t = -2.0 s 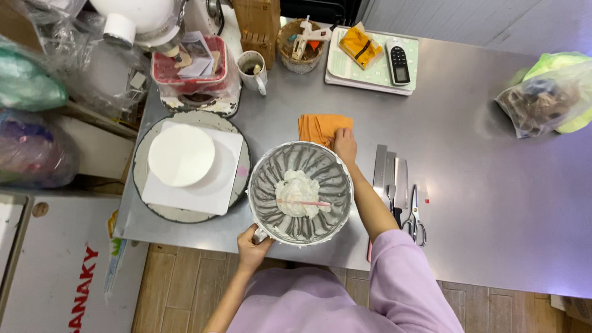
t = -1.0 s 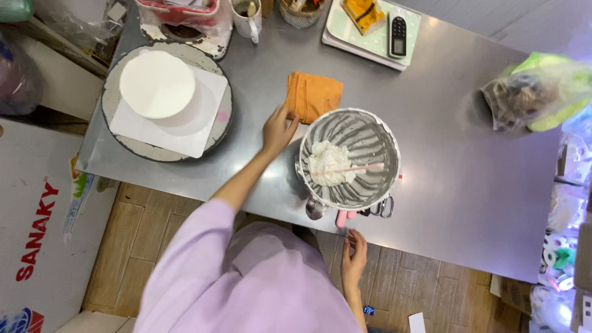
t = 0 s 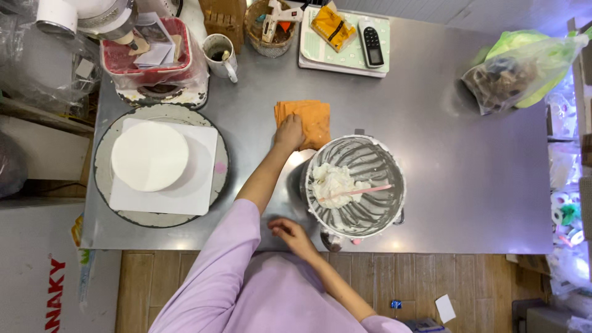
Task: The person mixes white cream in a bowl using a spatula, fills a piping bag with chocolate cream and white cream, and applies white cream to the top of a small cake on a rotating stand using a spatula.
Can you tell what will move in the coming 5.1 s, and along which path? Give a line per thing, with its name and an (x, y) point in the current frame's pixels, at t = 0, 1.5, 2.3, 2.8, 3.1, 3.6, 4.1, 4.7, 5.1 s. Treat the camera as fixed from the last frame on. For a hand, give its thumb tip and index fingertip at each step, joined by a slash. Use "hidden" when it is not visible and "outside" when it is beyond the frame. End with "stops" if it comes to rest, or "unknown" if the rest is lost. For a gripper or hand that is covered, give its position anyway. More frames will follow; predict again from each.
piping bag with chocolate cream: hidden hidden outside outside outside outside outside outside (200, 327)
orange cloth: (304, 123) hidden hidden hidden hidden hidden hidden (348, 121) (348, 121)
left hand: (302, 129)/(298, 118) outside outside outside outside outside outside outside outside/(174, 313)
right hand: (275, 229)/(270, 226) outside outside outside outside outside outside outside (236, 251)/(232, 240)

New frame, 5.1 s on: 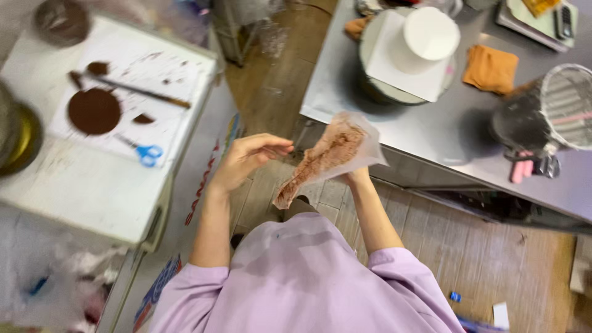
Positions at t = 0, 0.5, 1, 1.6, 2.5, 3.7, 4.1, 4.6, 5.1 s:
pink spatula: (575, 118) (575, 118) (575, 118) (575, 118) (575, 118) (575, 118) (548, 148) (568, 131) (549, 154)
piping bag with chocolate cream: (330, 155) (411, 162) (419, 142) (392, 107) (519, 192) outside outside outside outside
left hand: (277, 158)/(289, 141) (385, 157)/(380, 156) (397, 138)/(387, 144) (367, 83)/(373, 99) (425, 103)/(458, 159) (537, 141)/(537, 140) (535, 90)/(526, 86) (558, 95)/(540, 90) (564, 114)/(544, 107)
right hand: (342, 136)/(338, 126) (390, 166)/(391, 158) (370, 169)/(382, 172) (394, 178)/(392, 163) (469, 244)/(472, 214) outside/(565, 152) (564, 156)/(563, 154) (587, 139)/outside (556, 153)/(551, 157)

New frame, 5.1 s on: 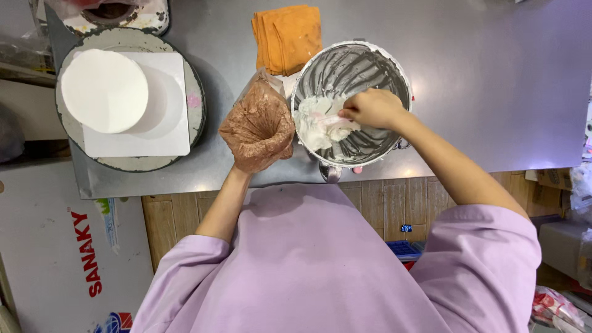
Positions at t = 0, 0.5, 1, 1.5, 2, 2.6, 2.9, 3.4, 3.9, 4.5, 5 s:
pink spatula: (339, 117) (462, 69) (323, 106) (344, 104) (352, 112) (301, 115) (328, 98) (348, 99) (353, 101) (367, 98) (380, 69)
piping bag with chocolate cream: (258, 125) (242, 127) hidden hidden hidden hidden hidden hidden hidden hidden hidden
left hand: (260, 118)/(274, 92) (220, 121)/(241, 81) unknown
right hand: (340, 117)/(346, 116) (466, 91)/(464, 85) (354, 131)/(349, 121) (353, 104)/(351, 105) (363, 109)/(360, 101) (357, 122)/(342, 116) (371, 108)/(365, 102) (351, 95)/(353, 96) (361, 102)/(360, 99) (399, 116)/(391, 114) (418, 99)/(414, 94)

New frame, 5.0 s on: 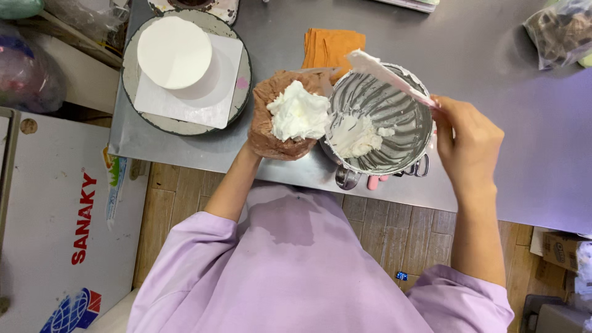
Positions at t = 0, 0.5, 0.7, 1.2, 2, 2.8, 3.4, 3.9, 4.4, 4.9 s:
pink spatula: (405, 88) (381, 130) stops
piping bag with chocolate cream: hidden hidden hidden (131, 184) (125, 175) (152, 150) (324, 166) (394, 228) (386, 220) (394, 230)
right hand: (435, 110)/(433, 104) (318, 173)/(311, 152) (267, 175)/(257, 177) (177, 170)/(162, 173) (143, 196)/(137, 173) (186, 174)/(186, 149) (268, 205)/(279, 193) (325, 238)/(367, 226) (351, 228)/(391, 219) (338, 224)/(378, 226)

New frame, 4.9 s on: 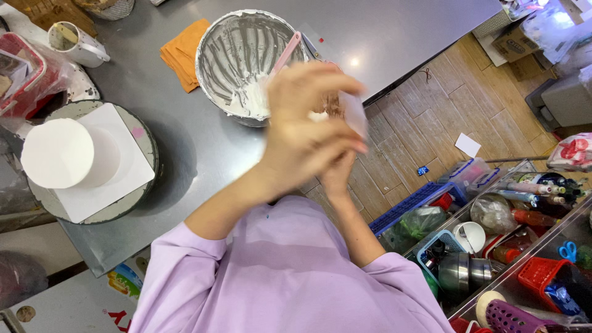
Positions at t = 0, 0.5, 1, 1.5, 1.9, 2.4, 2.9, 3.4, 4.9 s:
piping bag with chocolate cream: (335, 106) (415, 168) (371, 152) (351, 146) (345, 149) (353, 151) (340, 153) (340, 151) (330, 154)
left hand: (361, 149)/(352, 141) (333, 199)/(327, 117) (324, 141)/(325, 141) (327, 140)/(318, 131) (311, 140)/(290, 109) (279, 143)/(282, 124) (299, 142)/(298, 131) (296, 140)/(293, 137) (306, 141)/(285, 100)
right hand: (307, 148)/(335, 124) (342, 178)/(349, 154) (395, 154)/(389, 148) (330, 146)/(326, 129) (337, 162)/(344, 132) (336, 157)/(347, 132) (338, 152)/(354, 129) (334, 152)/(349, 132) (317, 158)/(304, 130)

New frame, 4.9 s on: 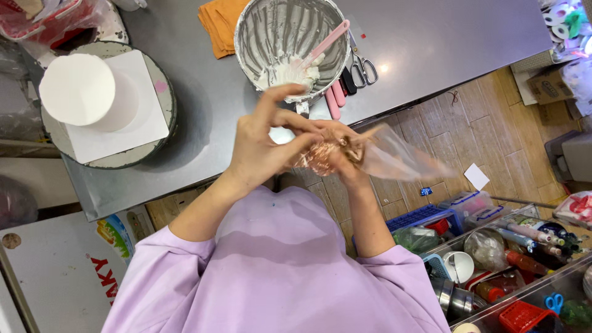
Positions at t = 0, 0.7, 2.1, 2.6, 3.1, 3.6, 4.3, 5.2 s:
steel mixing bowl: (291, 48) (291, 48) (291, 48) (291, 48) (326, 50) (359, 30) (375, 10) (375, 10)
piping bag with chocolate cream: (340, 153) (323, 145) (240, 143) (224, 103) (224, 91) (221, 75) stops
orange cloth: (221, 25) (221, 25) (221, 25) (221, 25) (221, 25) (260, 6) outside (270, 31)
left hand: (318, 136)/(303, 89) (317, 187)/(298, 125) (250, 143)/(279, 122) (254, 120)/(235, 100) (243, 103)/(227, 98) (261, 39)/(247, 33) (278, 76)/(275, 71) (296, 75)/(287, 62)
right hand: (326, 154)/(318, 124) (334, 117)/(333, 132) (271, 108)/(270, 129) (252, 95)/(272, 53) (268, 117)/(273, 94) (301, 103)/(305, 82) (278, 98)/(276, 81) (297, 109)/(291, 86)

